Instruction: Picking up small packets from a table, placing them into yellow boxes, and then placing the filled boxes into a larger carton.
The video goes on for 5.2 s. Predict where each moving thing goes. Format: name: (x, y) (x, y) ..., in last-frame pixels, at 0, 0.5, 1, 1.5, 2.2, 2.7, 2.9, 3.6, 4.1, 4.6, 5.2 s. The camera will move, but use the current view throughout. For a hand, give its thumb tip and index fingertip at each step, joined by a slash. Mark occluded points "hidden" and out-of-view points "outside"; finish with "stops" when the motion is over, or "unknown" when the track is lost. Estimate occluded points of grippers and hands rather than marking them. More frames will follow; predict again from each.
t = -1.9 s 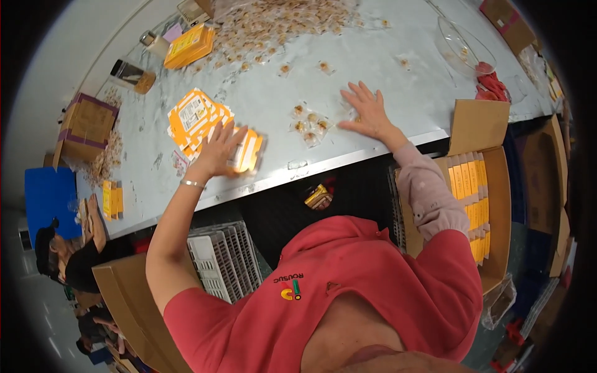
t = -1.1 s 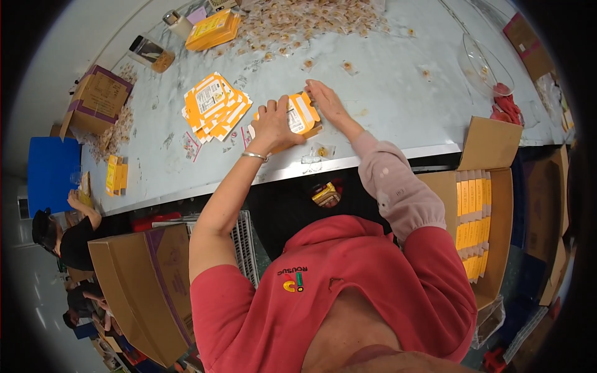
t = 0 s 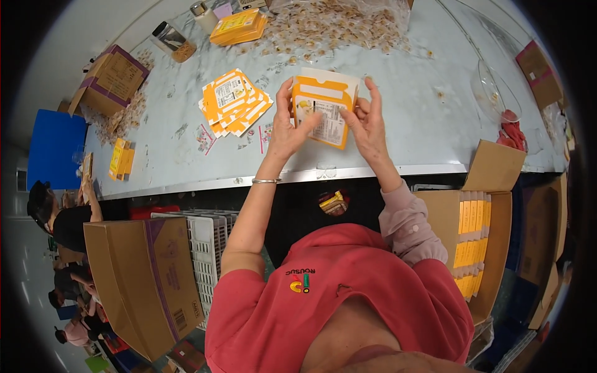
yellow printed box: (323, 111) (337, 132) (336, 131) (331, 139) (364, 138) (419, 207) (501, 222) hidden hidden hidden hidden
yellow printed box: (229, 91) (229, 91) (229, 91) (229, 91) (229, 91) (229, 91) (229, 91) (228, 92) (231, 78) (291, 107) (322, 126)
left hand: (326, 117)/(296, 82) (323, 113)/(306, 101) (334, 142)/(319, 123) (336, 146)/(317, 125) (352, 147)/(341, 126) (412, 162)/(401, 164) (387, 116)/(387, 129) (224, 108)/(197, 119) (218, 95)/(223, 94) (259, 114)/(265, 125) (300, 121)/(293, 95)
right hand: (347, 108)/(356, 85) (353, 116)/(362, 109) (368, 121)/(370, 107) (358, 132)/(351, 127) (380, 147)/(377, 124) (426, 215)/(433, 191) (499, 231)/(506, 228) (493, 206)/(504, 201) (446, 133)/(460, 110) (314, 102)/(306, 82) (323, 82)/(325, 80)

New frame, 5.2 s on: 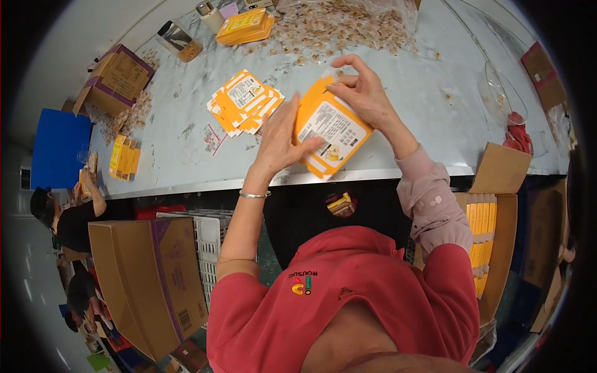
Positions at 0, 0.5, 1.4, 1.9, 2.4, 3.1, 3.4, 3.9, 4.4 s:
yellow printed box: (332, 128) (332, 122) (347, 122) (326, 141) (273, 139) (278, 132) (278, 132) (278, 132) (285, 140)
bunch of small clear packets: hidden hidden hidden hidden hidden (353, 90) (352, 94) (353, 123) (352, 118)
bunch of small clear packets: hidden hidden hidden hidden hidden hidden (388, 115) (405, 113) (409, 112)
left hand: (310, 122)/(302, 97) (304, 110)/(298, 87) (335, 124)/(315, 100) (317, 130)/(302, 112) (250, 137)/(242, 130) (330, 90)/(321, 74) (372, 100)/(373, 88) (352, 120)/(359, 104) (269, 163)/(301, 121)
right hand: (333, 84)/(335, 82) (362, 114)/(363, 89) (368, 115)/(377, 104) (346, 121)/(334, 113) (299, 65)/(298, 52) (372, 93)/(373, 79) (383, 113)/(381, 98) (417, 113)/(413, 104) (341, 73)/(335, 65)

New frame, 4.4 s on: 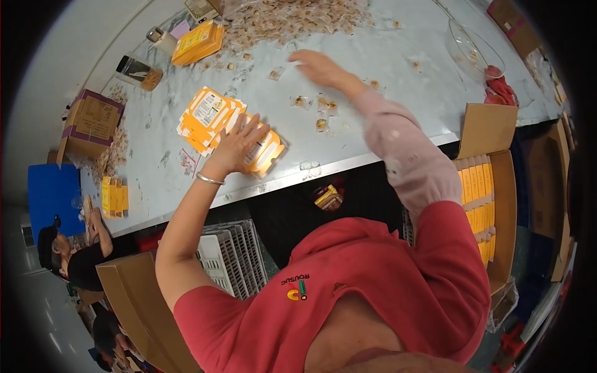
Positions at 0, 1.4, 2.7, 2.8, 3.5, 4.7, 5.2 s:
yellow printed box: (254, 149) (290, 110) (315, 110) (317, 112) (309, 130) (332, 141) (490, 159)
left hand: (245, 174)/(267, 126) (300, 138)/(294, 93) (296, 97)/(286, 82) (297, 97)/(289, 85) (289, 106)/(284, 102) (329, 136)/(315, 110) (365, 112)/(362, 96)
right hand: (296, 67)/(288, 60) (312, 124)/(308, 98) (338, 86)/(333, 83) (341, 87)/(333, 88) (326, 104)/(334, 97) (344, 140)/(333, 104) (493, 180)/(501, 169)

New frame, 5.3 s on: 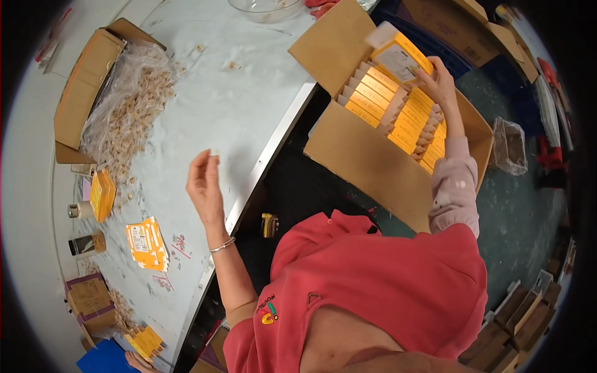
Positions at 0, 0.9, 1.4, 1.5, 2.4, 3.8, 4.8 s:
yellow printed box: (139, 239) (141, 247) (141, 240) (142, 243) (180, 201) (199, 199) (177, 247)
left hand: (213, 163)/(211, 153) (146, 253)/(144, 271) (144, 262)/(149, 261) (144, 268)/(147, 266) (171, 209)/(163, 202) (195, 209)/(173, 207) (139, 238)/(124, 245)
right hand: (408, 72)/(415, 63) (400, 52)/(396, 43) (214, 120)/(203, 118) (191, 154)/(180, 154) (149, 209)/(153, 203) (191, 181)/(180, 173) (148, 131)/(145, 117)

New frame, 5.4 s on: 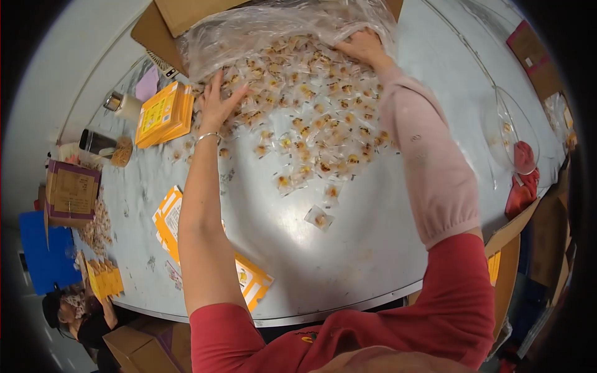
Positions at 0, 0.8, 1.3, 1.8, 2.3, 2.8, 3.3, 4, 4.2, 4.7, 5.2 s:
yellow printed box: (243, 280) (243, 280) (243, 280) (243, 280) (243, 280) (243, 280) (243, 280) (243, 274) (250, 273) (272, 271) (316, 265)
bunch of small clear packets: hidden hidden hidden hidden (356, 263) (365, 259) (383, 263) (383, 263) (383, 263) (383, 263) (372, 230)
left hand: (241, 89)/(218, 76) (250, 166)/(249, 136) (263, 275)/(250, 253) (341, 266)/(324, 237) (341, 275)/(324, 240) (336, 262)/(325, 237) (246, 298)/(242, 268) (254, 291)/(237, 248) (257, 292)/(240, 247) (271, 289)/(264, 245) (314, 283)/(306, 237)
right hand: (333, 42)/(344, 34) (366, 192)/(361, 161) (314, 256)/(313, 231) (351, 243)/(341, 231) (335, 215)/(325, 204) (348, 250)/(360, 224) (406, 201)/(398, 186) (406, 205)/(400, 187) (394, 247)/(393, 214) (292, 283)/(289, 254) (354, 225)/(359, 212)

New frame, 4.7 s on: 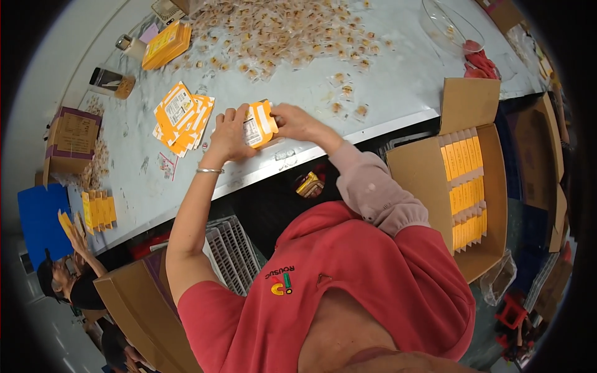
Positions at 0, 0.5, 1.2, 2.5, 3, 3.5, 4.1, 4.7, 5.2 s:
yellow printed box: (252, 126) (289, 113) (278, 97) (294, 125) (288, 117) (328, 143) (492, 162) hidden hidden
bunch of small clear packets: (347, 97) (337, 92) (282, 72) hidden hidden hidden hidden hidden hidden
left hand: (252, 154)/(246, 106) (291, 139)/(280, 93) (293, 119)/(254, 84) (290, 134)/(275, 116) (286, 128)/(265, 115) (295, 121)/(294, 112) (370, 135)/(369, 126) (294, 124)/(292, 118) (180, 128)/(166, 146)
right hand: (270, 137)/(266, 113) (322, 94)/(324, 81) (281, 57)/(273, 62) (312, 99)/(312, 84) (299, 132)/(304, 86) (342, 134)/(344, 103) (494, 171)/(501, 174) (485, 149)/(482, 148) (503, 138)/(504, 133)

